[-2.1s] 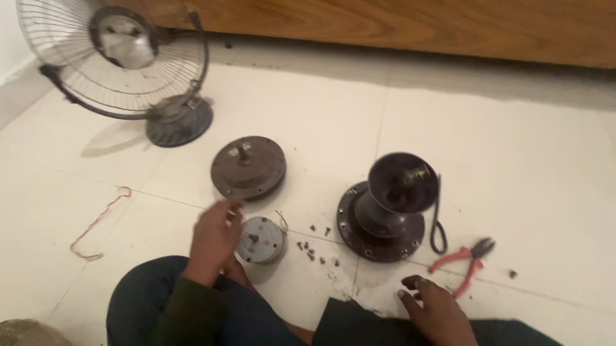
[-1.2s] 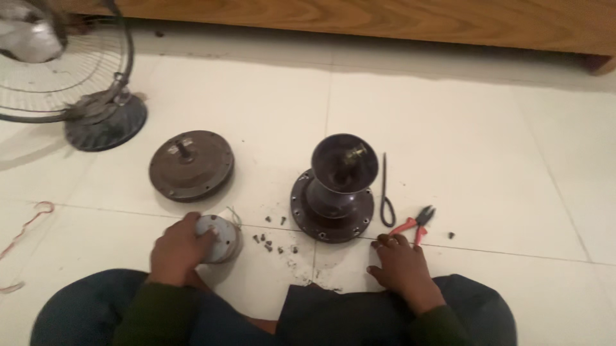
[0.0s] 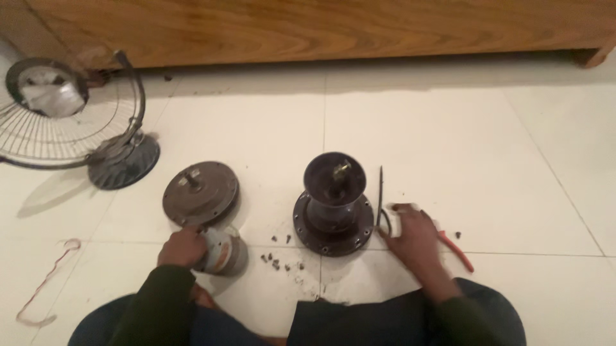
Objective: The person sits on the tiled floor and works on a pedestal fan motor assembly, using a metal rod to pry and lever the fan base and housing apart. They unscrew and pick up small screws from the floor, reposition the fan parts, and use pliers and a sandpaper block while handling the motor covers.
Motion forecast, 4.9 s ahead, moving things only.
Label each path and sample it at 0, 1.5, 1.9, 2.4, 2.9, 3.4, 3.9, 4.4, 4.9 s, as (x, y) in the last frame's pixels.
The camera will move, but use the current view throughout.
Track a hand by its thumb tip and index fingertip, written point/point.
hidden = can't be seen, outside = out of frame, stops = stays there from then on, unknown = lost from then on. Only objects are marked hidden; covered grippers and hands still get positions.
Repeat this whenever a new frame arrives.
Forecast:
dark ceiling fan motor with downrod and canopy: (333, 212) (449, 204) (428, 206) (365, 213) (345, 214) (347, 214) (351, 221) (355, 218) (356, 219)
left hand: (205, 234)/(205, 226) (212, 215)/(218, 218) (209, 253)/(222, 248) (246, 258)/(253, 254) (249, 257)/(257, 253) (255, 255)/(261, 253) (268, 258)/(268, 254) (229, 258)/(217, 240) (222, 240)/(217, 232)
right hand: (377, 229)/(390, 212) (467, 168)/(506, 161) (445, 174)/(469, 169) (362, 183)/(380, 168) (339, 188)/(350, 176) (344, 187)/(367, 169) (341, 207)/(352, 203) (422, 197)/(423, 198) (382, 215)/(395, 211)

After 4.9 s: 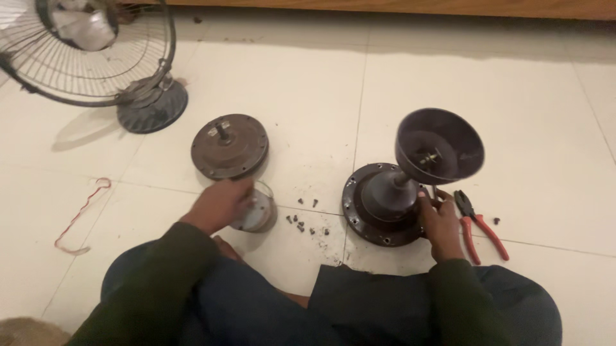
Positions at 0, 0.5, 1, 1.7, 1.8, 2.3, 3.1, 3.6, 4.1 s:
small grey cylindrical motor: (255, 210) (213, 210) (228, 201) stops
dark ceiling fan motor with downrod and canopy: (393, 194) (390, 197) (321, 169) stops
reddish-brown sandpaper piece: hidden hidden hidden hidden hidden hidden (360, 274) (354, 258) (354, 218)
left hand: (252, 199)/(247, 190) (209, 182)/(212, 175) (223, 184)/(218, 179) (358, 266)/(367, 255) (398, 285)/(419, 275) (362, 267)/(380, 264) (344, 267)/(366, 266) (348, 265)/(358, 245) (340, 204)/(337, 205)
right hand: (422, 194)/(435, 191) (418, 197)/(431, 192) (358, 211)/(361, 198) (455, 248)/(464, 198) (479, 256)/(488, 206) (489, 300)/(521, 279) outside outside (368, 217)/(359, 210)

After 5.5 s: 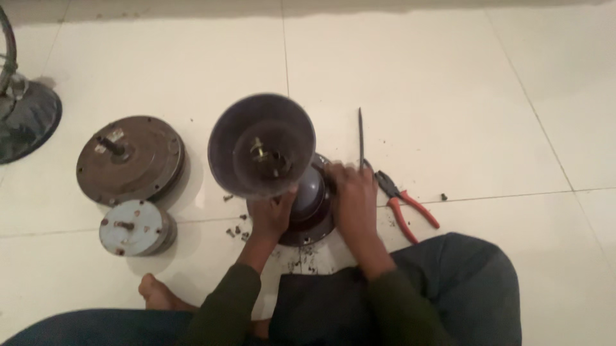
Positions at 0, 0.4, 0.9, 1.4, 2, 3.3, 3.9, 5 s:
dark ceiling fan motor with downrod and canopy: (299, 192) (300, 192) (297, 186) (297, 188) (284, 187) (311, 194) (303, 193) (299, 186)
reddish-brown sandpaper piece: (332, 175) (332, 171) (330, 197) (347, 206) hidden (376, 172) (354, 156) (304, 218)
left hand: (295, 188)/(287, 178) (299, 182)/(293, 168) (316, 198)/(278, 162) (294, 156)/(292, 159) (223, 163)/(261, 153) (268, 192)/(290, 187) (283, 203)/(280, 190) (280, 194)/(278, 185)
right hand: (340, 193)/(330, 175) (344, 195)/(332, 179) (336, 201)/(328, 185) (352, 204)/(344, 198) (344, 196)/(324, 189) (383, 184)/(376, 182) (363, 162)/(366, 160) (338, 203)/(330, 193)

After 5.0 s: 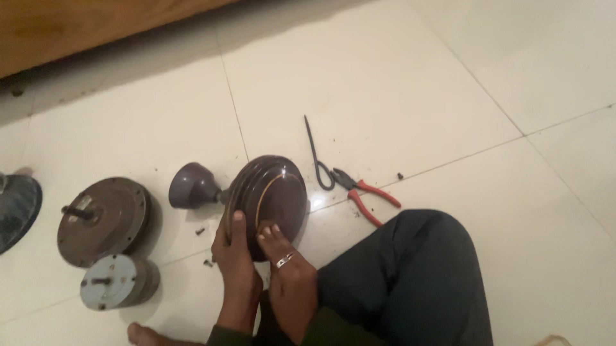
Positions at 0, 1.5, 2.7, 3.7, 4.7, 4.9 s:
dark ceiling fan motor with downrod and canopy: (262, 200) (266, 186) stops
reddish-brown sandpaper piece: (266, 228) hidden hidden hidden (268, 210) (269, 209)
left hand: (238, 212)/(242, 204) (253, 177)/(254, 168) (252, 179)/(247, 171) (253, 183)/(249, 173) (254, 188)/(248, 178) (253, 188)/(247, 180)
right hand: (293, 205)/(287, 198) (290, 218)/(277, 198) (299, 213)/(292, 201) (298, 210)/(290, 193) (289, 205)/(283, 196) (294, 201)/(291, 195)

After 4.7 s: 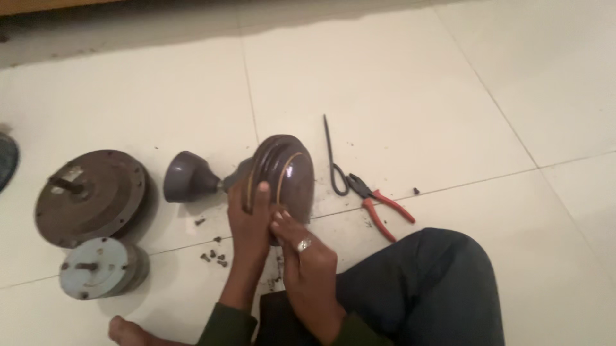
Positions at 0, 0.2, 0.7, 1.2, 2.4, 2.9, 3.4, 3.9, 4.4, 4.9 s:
reddish-brown sandpaper piece: (277, 211) (278, 211) (278, 210) (279, 209) hidden hidden hidden (312, 197) (310, 191) (307, 185)
left hand: (264, 185)/(256, 173) (262, 186)/(254, 175) (260, 191)/(253, 179) (264, 190)/(255, 176) (263, 191)/(254, 176) (265, 192)/(256, 178) (261, 202)/(257, 191) (259, 191)/(245, 193) (256, 198)/(244, 175) (258, 188)/(250, 180)
right hand: (301, 209)/(295, 199) (304, 206)/(301, 198) (304, 210)/(299, 199) (299, 209)/(295, 197) (302, 205)/(299, 203) (303, 199)/(299, 205) (306, 191)/(304, 203) (309, 209)/(306, 200) (297, 199)/(290, 188) (303, 197)/(299, 187)

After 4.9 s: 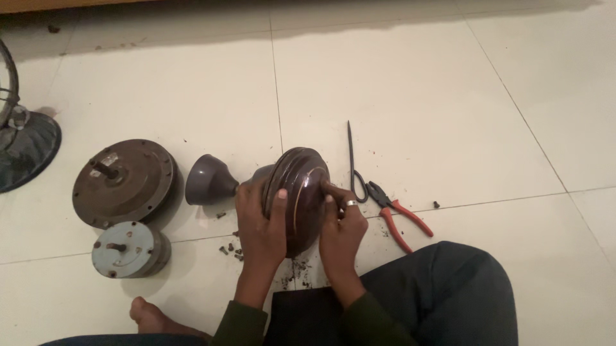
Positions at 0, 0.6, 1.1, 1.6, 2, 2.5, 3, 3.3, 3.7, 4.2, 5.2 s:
dark ceiling fan motor with downrod and canopy: (291, 195) (287, 198) (288, 205) (289, 199) (284, 207) (285, 197) (276, 207) (273, 208) (271, 216) (273, 209) (271, 208)
reddish-brown sandpaper piece: (327, 191) (311, 190) (315, 210) (321, 203) (326, 197) (303, 220) (318, 196) (318, 200) (317, 205) (282, 232) (289, 242)
left hand: (280, 191)/(272, 181) (276, 203)/(266, 170) (276, 192)/(269, 170) (279, 189)/(274, 167) (273, 192)/(270, 170) (269, 196)/(264, 174) (258, 200)/(254, 179) (258, 193)/(254, 177) stops
right hand: (322, 203)/(318, 193) (315, 208)/(311, 195) (308, 214)/(307, 202) (308, 215)/(302, 201) (318, 209)/(316, 199) (310, 213)/(309, 205) (311, 210)/(310, 206) (306, 212)/(303, 202) (306, 212)/(308, 210) (296, 222)/(298, 215) (292, 230)/(293, 223)

